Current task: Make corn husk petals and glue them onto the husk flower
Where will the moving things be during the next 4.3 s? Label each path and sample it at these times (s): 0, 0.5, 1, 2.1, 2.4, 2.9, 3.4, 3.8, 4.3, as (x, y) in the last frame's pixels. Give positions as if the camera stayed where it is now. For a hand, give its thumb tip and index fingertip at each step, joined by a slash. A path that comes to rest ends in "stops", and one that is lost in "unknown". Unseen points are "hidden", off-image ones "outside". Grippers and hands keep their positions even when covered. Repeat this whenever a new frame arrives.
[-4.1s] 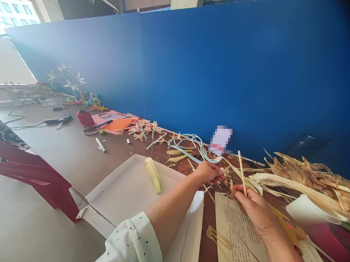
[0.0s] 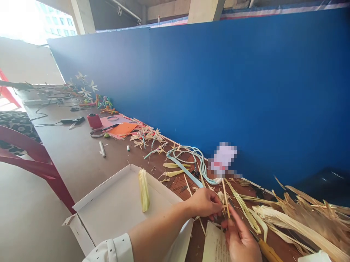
thin wooden stick: (226, 198) (219, 196) (233, 197) (221, 197) (225, 197) (246, 203) (242, 203) (238, 214) (226, 217)
small corn husk petal strip: (224, 207) (224, 201) (227, 208) (223, 206) (225, 208) (226, 221) (222, 224) (221, 226) (220, 226)
left hand: (221, 209)/(220, 210) (222, 206)/(220, 208) (218, 210)/(218, 210) (216, 206)/(217, 208) (217, 209)/(218, 210) (217, 220)/(217, 225) unknown
right hand: (229, 216)/(229, 206) (225, 213)/(223, 205) (241, 216)/(242, 209) (225, 216)/(224, 202) (230, 217)/(229, 203) (245, 221)/(247, 208) (242, 221)/(241, 210) (229, 230)/(231, 230) (226, 236)/(225, 231)

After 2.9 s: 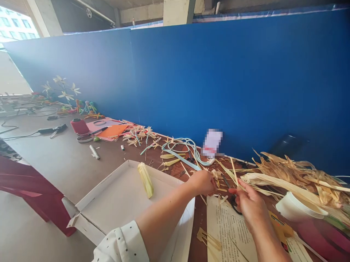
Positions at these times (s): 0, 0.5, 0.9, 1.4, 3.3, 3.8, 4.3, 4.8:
thin wooden stick: (235, 172) (232, 173) (230, 182) (221, 188) (235, 167) (216, 176) (220, 175) (217, 173)
small corn husk petal strip: (221, 190) (219, 195) (218, 195) (217, 196) (223, 184) (218, 188) (220, 183) (219, 183)
right hand: (236, 185)/(236, 177) (233, 186)/(232, 180) (225, 196)/(226, 197) (223, 203)/(222, 199) (234, 182)/(226, 181) (222, 187)/(220, 180) (226, 186)/(223, 177) (222, 185)/(220, 175)

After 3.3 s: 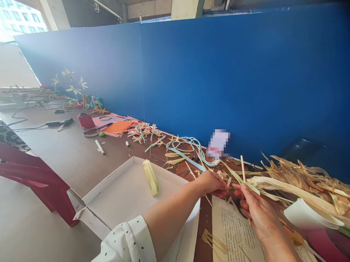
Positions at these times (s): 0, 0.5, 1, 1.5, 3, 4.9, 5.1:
thin wooden stick: (243, 170) (223, 177) (226, 176) (224, 174) (232, 183) stops
small corn husk petal strip: (230, 186) (225, 190) (227, 185) (225, 185) (224, 194) stops
left hand: (230, 191)/(228, 189) (226, 187)/(226, 186) (224, 183)/(223, 186) (225, 181)/(224, 184) (215, 190)/(214, 189) (219, 182)/(218, 184) (219, 182)/(219, 184)
right hand: (242, 185)/(232, 184) (229, 189)/(227, 181) (233, 188)/(229, 179) (229, 187)/(227, 177) (229, 198)/(230, 197) (231, 202)/(230, 199) (232, 204)/(231, 199)

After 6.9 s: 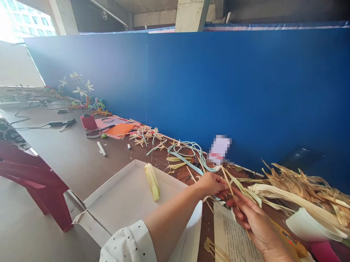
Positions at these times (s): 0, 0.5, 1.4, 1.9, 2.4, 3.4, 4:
thin wooden stick: (227, 181) (226, 180) (228, 181) (246, 178) (225, 182) (238, 180) (244, 178)
small corn husk petal strip: (230, 191) (229, 193) (231, 188) (230, 184) (226, 191) (232, 189) (231, 185)
right hand: (233, 196)/(230, 186) (232, 194)/(228, 185) (231, 195)/(227, 184) (245, 193)/(246, 183) (231, 193)/(228, 184) (240, 192)/(239, 186) (245, 192)/(244, 188)

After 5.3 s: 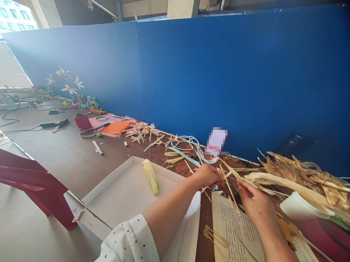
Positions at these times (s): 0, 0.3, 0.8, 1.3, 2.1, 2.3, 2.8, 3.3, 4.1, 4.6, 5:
small corn husk petal strip: (229, 174) (232, 185) (235, 184) (234, 183) (232, 180) (233, 182) (232, 181) (229, 179) (233, 181) (228, 193) (221, 193)
left hand: (224, 180)/(224, 182) (227, 187)/(228, 189) (233, 190)/(232, 188) (232, 185)/(232, 186) (229, 183)/(229, 183) (231, 185)/(230, 185) (233, 183)/(227, 183) (235, 181)/(228, 178) (228, 183)/(226, 183) (221, 177)/(218, 178) (211, 185)/(210, 184)
right hand: (238, 185)/(236, 181) (236, 181)/(237, 182) (239, 180)/(241, 181) (237, 180)/(235, 181) (237, 182)/(237, 181) (236, 182)/(236, 182) (235, 183)/(235, 183) (229, 184)/(228, 186) (237, 182)/(238, 181) (232, 189)/(231, 192) (225, 193)/(235, 206)

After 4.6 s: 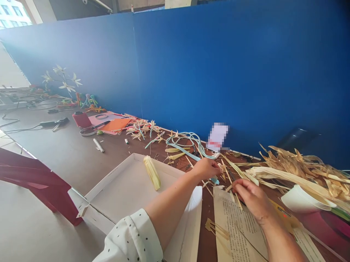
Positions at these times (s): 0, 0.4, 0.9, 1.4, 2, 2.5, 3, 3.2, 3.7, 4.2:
small corn husk petal strip: (229, 188) (222, 187) (221, 187) (226, 184) (231, 187) (238, 181) (235, 182) (232, 182) (235, 179) (237, 179)
left hand: (223, 172)/(219, 173) (212, 180)/(212, 179) (208, 177)/(212, 174) (208, 171)/(209, 170) (211, 182)/(211, 180) (226, 188)/(221, 186) (216, 161)/(213, 165) (202, 159)/(204, 161) (197, 160)/(199, 160) (203, 166)/(207, 165)
right hand: (234, 183)/(232, 187) (226, 187)/(237, 200) (223, 185)/(225, 186) (230, 184)/(230, 187) (230, 186)/(235, 196) (240, 179)/(241, 184) (236, 181)/(235, 183) (233, 181)/(232, 183) (236, 179)/(234, 180) (238, 178)/(237, 181)

